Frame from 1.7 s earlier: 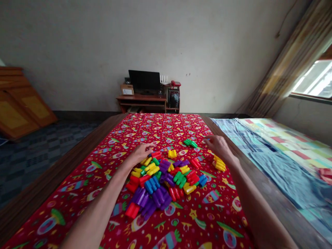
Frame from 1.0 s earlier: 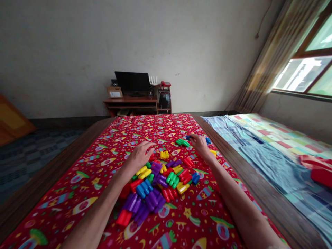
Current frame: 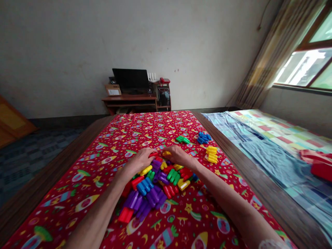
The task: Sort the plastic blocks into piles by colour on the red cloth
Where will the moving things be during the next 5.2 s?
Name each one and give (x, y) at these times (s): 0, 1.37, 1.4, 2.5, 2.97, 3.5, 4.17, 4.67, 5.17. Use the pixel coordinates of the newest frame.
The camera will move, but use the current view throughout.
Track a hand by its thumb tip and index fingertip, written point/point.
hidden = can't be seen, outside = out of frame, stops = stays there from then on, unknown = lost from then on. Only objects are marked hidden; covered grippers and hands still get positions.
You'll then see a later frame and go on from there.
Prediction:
yellow plastic block: (167, 153) (212, 150) stops
red plastic block: (154, 155) (154, 155) (154, 155) (154, 155) (163, 156) (161, 156) (163, 154) (185, 152) hidden
blue plastic block: (195, 177) (195, 177) (195, 177) (199, 175) (175, 169) (172, 173) stops
red plastic block: (170, 190) (170, 190) (170, 190) hidden (163, 210) (160, 212) stops
left hand: (153, 156)/(157, 153) (158, 154)/(162, 153) (159, 154)/(163, 154) (197, 195)/(199, 187) (174, 189)/(178, 177) (156, 166)/(158, 166) (152, 164)/(156, 158) stops
right hand: (167, 156)/(162, 155) (185, 158)/(179, 154) (185, 156)/(179, 152) (186, 159)/(180, 160) (179, 162)/(175, 164) (170, 180)/(161, 174) (164, 160)/(160, 158) (185, 156)/(184, 154) unknown

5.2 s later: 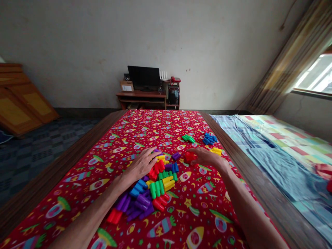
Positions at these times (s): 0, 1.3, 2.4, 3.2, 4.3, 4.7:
purple plastic block: (176, 156) (207, 171) hidden (209, 186) stops
blue plastic block: (175, 167) (175, 167) (176, 169) (200, 133) (202, 136) (202, 136)
purple plastic block: (157, 151) (157, 151) (157, 151) (157, 151) (157, 155) (171, 151)
left hand: (156, 158)/(160, 153) (156, 158)/(160, 153) (154, 157)/(160, 153) (153, 158)/(160, 153) (152, 157)/(155, 143) (154, 159)/(159, 152)

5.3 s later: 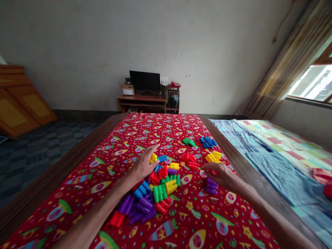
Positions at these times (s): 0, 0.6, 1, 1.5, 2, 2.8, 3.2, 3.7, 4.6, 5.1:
yellow plastic block: (154, 158) (164, 166) (203, 145) (225, 153) (216, 154) hidden hidden hidden hidden hidden
yellow plastic block: hidden (147, 157) (147, 157) (149, 157) (147, 156) (209, 143) (221, 155) stops
yellow plastic block: (174, 166) (174, 166) (174, 166) (174, 166) (174, 166) (174, 166) (174, 166) (174, 166) (174, 166) (180, 162)
green plastic block: (160, 193) (160, 193) (160, 193) (160, 193) (160, 193) (160, 193) (160, 193) (160, 193) (160, 193) (162, 203)
red plastic block: hidden hidden (135, 181) (135, 181) (135, 181) (135, 181) (135, 181) (135, 181) (135, 181) (142, 174)
left hand: (157, 159)/(161, 145) (168, 169)/(167, 147) (151, 158)/(153, 154) (149, 160)/(151, 153) (148, 158)/(149, 147) (160, 158)/(164, 149) (150, 154)/(152, 151) (150, 160)/(153, 157) (138, 162)/(140, 155) (149, 175)/(150, 167)
right hand: (205, 173)/(200, 173) (169, 166)/(163, 163) (205, 147)/(202, 147) (230, 155)/(228, 157) (223, 157)/(222, 161) (209, 147)/(207, 145) (225, 157)/(224, 158) (221, 150)/(222, 156) (180, 173)/(181, 178) (172, 180)/(171, 181)

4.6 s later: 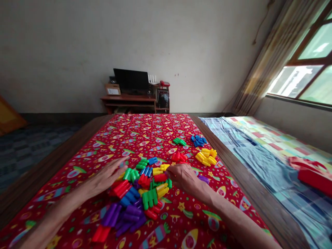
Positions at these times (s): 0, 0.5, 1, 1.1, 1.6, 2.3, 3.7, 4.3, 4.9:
yellow plastic block: hidden hidden (147, 184) (147, 184) (153, 190) (147, 188) (208, 155) (216, 160) (216, 160)
yellow plastic block: (162, 190) (163, 193) (170, 206) stops
green plastic block: (150, 199) (152, 210) (160, 244) stops
red plastic block: (101, 234) (98, 239) outside stops
red plastic block: (122, 188) (130, 180) (139, 174) (137, 177) hidden hidden hidden hidden hidden
left hand: (125, 168)/(128, 159) (137, 181)/(139, 172) (144, 174)/(148, 161) (142, 176)/(146, 159) (146, 204)/(141, 177) (141, 181)/(144, 171) (127, 172)/(134, 167) (127, 173)/(134, 166) (129, 175)/(134, 168)
right hand: (171, 175)/(172, 180) (163, 183)/(161, 185) (148, 181)/(145, 172) (148, 180)/(147, 175) (154, 183)/(153, 176) (150, 187)/(149, 186) (205, 148)/(205, 150) (192, 158)/(188, 160) (170, 168)/(166, 171)

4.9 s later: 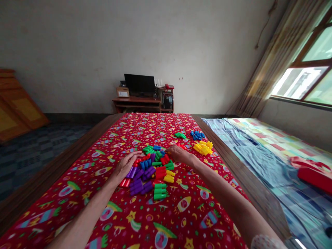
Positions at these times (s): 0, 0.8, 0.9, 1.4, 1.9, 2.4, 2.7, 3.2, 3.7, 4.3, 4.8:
yellow plastic block: (169, 153) (204, 144) (208, 143) (213, 147) (210, 147) (207, 146) (206, 146) (209, 146) hidden hidden hidden
yellow plastic block: (169, 176) (169, 176) (169, 176) (169, 176) (169, 176) (169, 176) (169, 176) (166, 175) (200, 140) (203, 144) (203, 144)

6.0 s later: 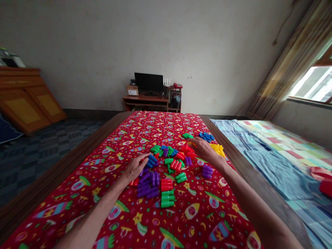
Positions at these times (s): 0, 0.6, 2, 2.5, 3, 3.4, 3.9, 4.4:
yellow plastic block: (187, 160) (206, 152) (212, 149) stops
right hand: (190, 146)/(187, 144) (206, 152)/(206, 153) (190, 144)/(186, 143) (192, 158)/(186, 159) (192, 148)/(187, 147) (190, 150)/(186, 150) (190, 156)/(183, 149) (193, 149)/(186, 149)

